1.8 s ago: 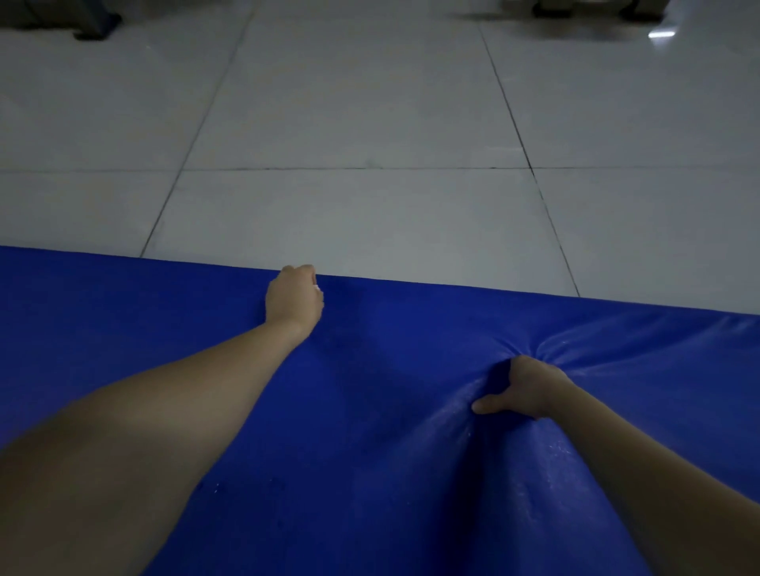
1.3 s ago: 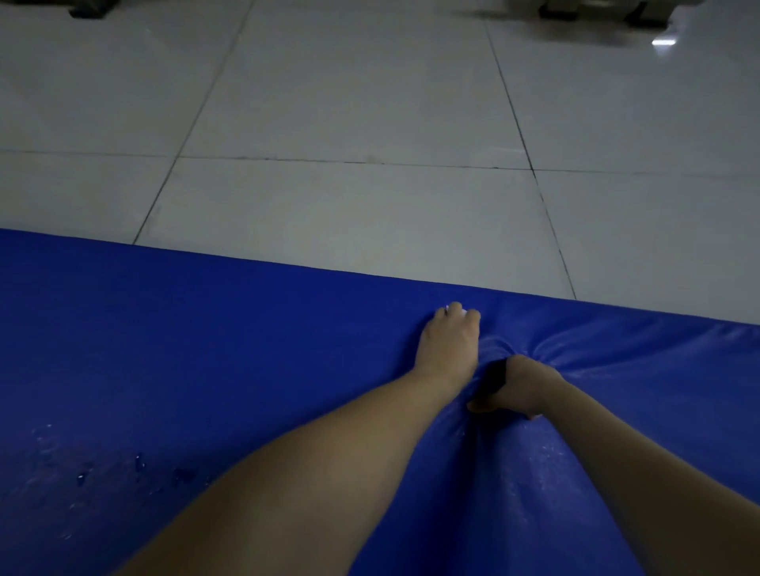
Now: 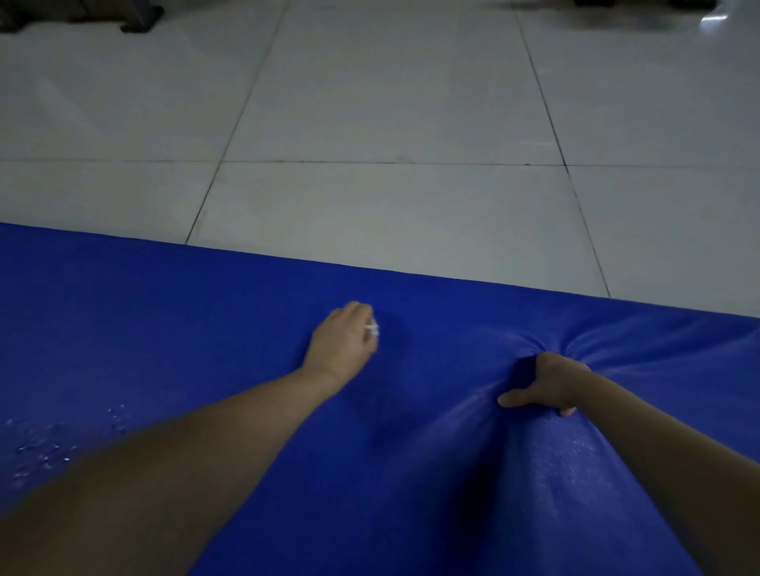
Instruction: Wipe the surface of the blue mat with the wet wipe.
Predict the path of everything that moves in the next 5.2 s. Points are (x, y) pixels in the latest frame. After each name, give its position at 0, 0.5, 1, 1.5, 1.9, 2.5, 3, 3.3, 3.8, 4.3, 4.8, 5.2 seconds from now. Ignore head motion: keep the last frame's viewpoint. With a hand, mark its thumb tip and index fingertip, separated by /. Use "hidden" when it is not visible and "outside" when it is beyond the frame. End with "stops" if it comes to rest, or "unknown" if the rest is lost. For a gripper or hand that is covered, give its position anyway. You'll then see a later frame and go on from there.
white wet wipe: (372, 328) (361, 345) (448, 352) (323, 354) (469, 386) (307, 350) (495, 409) (365, 379) (404, 397) (447, 431) (294, 404) (486, 465)
left hand: (368, 327)/(365, 331) (357, 347)/(355, 344) (442, 360)/(443, 363) (312, 346)/(311, 351) (483, 410)/(485, 396) (304, 351)/(291, 353) (497, 442)/(500, 439) (364, 393)/(366, 384) (409, 411)/(406, 415) (437, 458)/(438, 449) (313, 421)/(309, 415) (498, 501)/(499, 503)
right hand: (495, 400)/(541, 381) (486, 475)/(537, 413) (486, 470)/(525, 423) (487, 474)/(533, 426) (489, 472)/(518, 437) (490, 472)/(532, 425) (499, 460)/(531, 437) (488, 471)/(536, 429) (489, 473)/(539, 427) (474, 560)/(531, 492) (477, 563)/(532, 512) (496, 534)/(523, 511)

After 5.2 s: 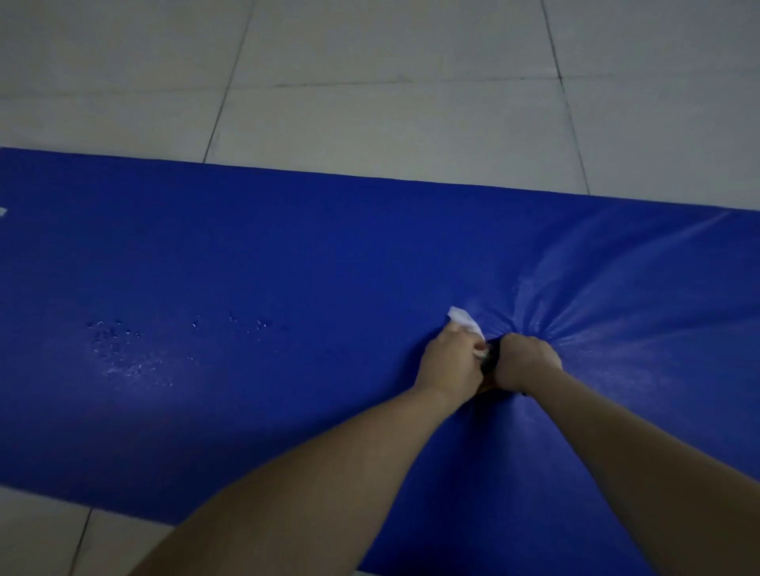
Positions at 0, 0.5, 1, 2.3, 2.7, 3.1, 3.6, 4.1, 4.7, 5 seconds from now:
white wet wipe: (467, 324) (297, 320) (419, 334) (420, 367) (406, 379) (271, 369) (469, 406) (267, 390) (482, 492) (359, 435)
left hand: (475, 349)/(477, 353) (302, 342)/(295, 330) (448, 364)/(440, 346) (432, 371)/(415, 364) (402, 385)/(392, 387) (271, 365)/(257, 384) (492, 438)/(477, 430) (262, 381)/(247, 398) (469, 478)/(460, 462) (363, 432)/(343, 431)
right hand: (474, 377)/(498, 364) (468, 416)/(496, 355) (465, 423)/(483, 378) (468, 429)/(505, 382) (464, 455)/(506, 397) (463, 456)/(506, 405) (487, 464)/(509, 398) (484, 466)/(512, 376) (483, 470)/(508, 385) (487, 474)/(512, 381)

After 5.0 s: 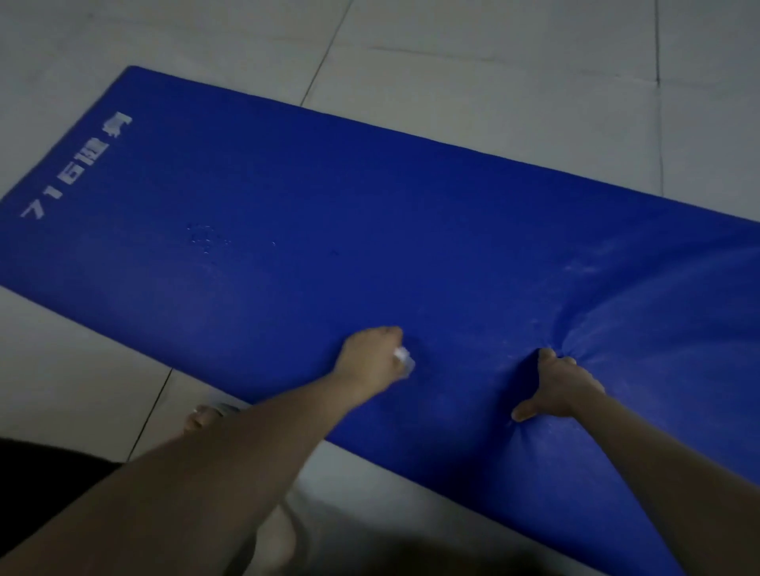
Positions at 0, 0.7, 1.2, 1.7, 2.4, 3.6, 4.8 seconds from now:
white wet wipe: (404, 360) (490, 415) (466, 406) (322, 357) (359, 364) (297, 356) (358, 416)
left hand: (408, 359)/(390, 354) (494, 410)/(470, 413) (473, 403)/(449, 397) (317, 350)/(307, 364) (354, 356)/(340, 357) (286, 354)/(278, 362) (359, 410)/(349, 419)
right hand: (510, 417)/(548, 349) (492, 446)/(525, 425) (489, 437)/(548, 417) (457, 482)/(501, 458) stops

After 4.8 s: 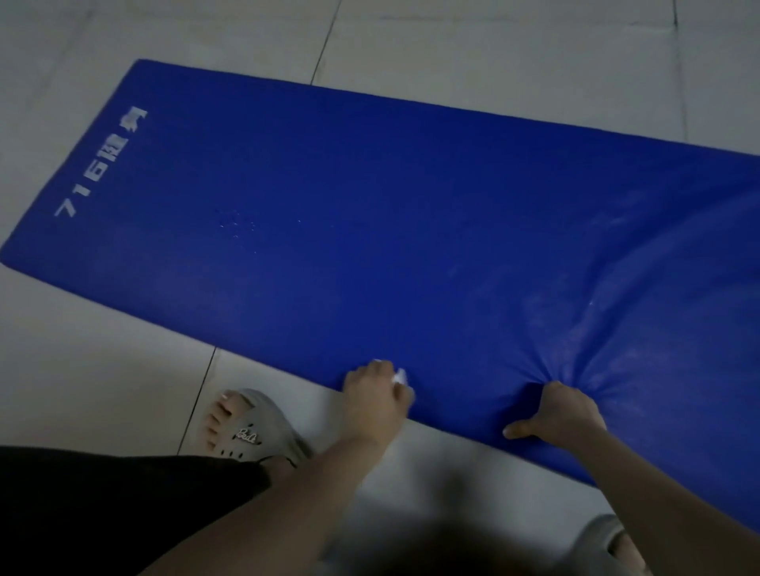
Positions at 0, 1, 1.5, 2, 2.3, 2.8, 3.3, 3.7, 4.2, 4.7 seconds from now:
white wet wipe: (399, 379) (322, 354) (444, 381) (587, 413) (552, 431) (531, 431) (488, 382) (580, 410) (563, 425) (530, 419)
blue exercise mat: (475, 255) (439, 267) (506, 258) (563, 250) (543, 256) (543, 266) stops
left hand: (400, 373)/(390, 382) (320, 350)/(310, 362) unknown
right hand: (499, 430)/(542, 405) (477, 430)/(493, 430) unknown

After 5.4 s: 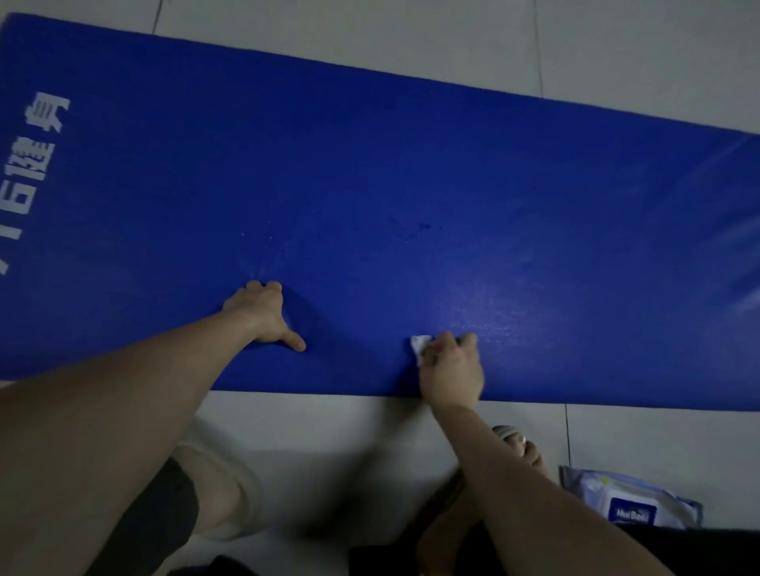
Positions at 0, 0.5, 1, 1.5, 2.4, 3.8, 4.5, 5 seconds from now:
white wet wipe: (422, 347) (370, 321) (485, 320) (341, 298) (341, 274) (347, 258) (372, 221) (493, 229)
left hand: (311, 349)/(275, 293) (309, 349)/(276, 293) (311, 349)/(276, 293) (312, 347)/(276, 293) (310, 348)/(274, 295) (311, 345)/(275, 296) (283, 277)/(280, 176) (288, 283)/(283, 182)
right hand: (432, 347)/(438, 348) (381, 328)/(387, 320) (491, 329)/(497, 323) (350, 303)/(354, 296) (354, 279)/(359, 276) (327, 290)/(348, 255) (330, 260)/(364, 224) (449, 245)/(484, 230)

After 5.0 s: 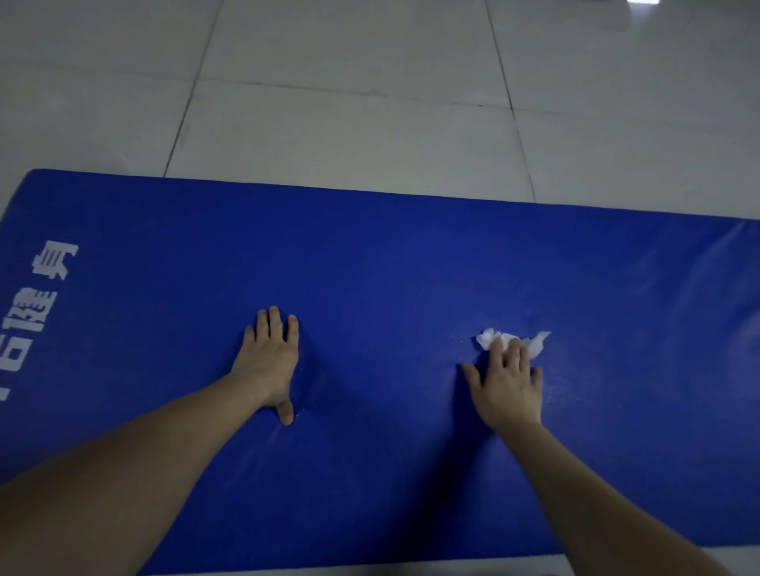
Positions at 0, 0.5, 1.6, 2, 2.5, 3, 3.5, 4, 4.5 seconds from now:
white wet wipe: (511, 343) (346, 337) (427, 302) (465, 290) (433, 291) (420, 279) (425, 271) (379, 259) (477, 250)
left hand: (295, 421)/(289, 310) (294, 419)/(288, 309) (294, 420)/(289, 308) (293, 418)/(290, 308) (318, 379)/(287, 328) (321, 341)/(289, 292) stops
right hand: (465, 364)/(500, 342) (323, 390)/(346, 340) (404, 342)/(420, 309) (414, 309)/(455, 289) (423, 296)/(428, 298) (425, 275)/(434, 280) (438, 273)/(439, 272) (382, 269)/(383, 259) (484, 262)/(483, 253)

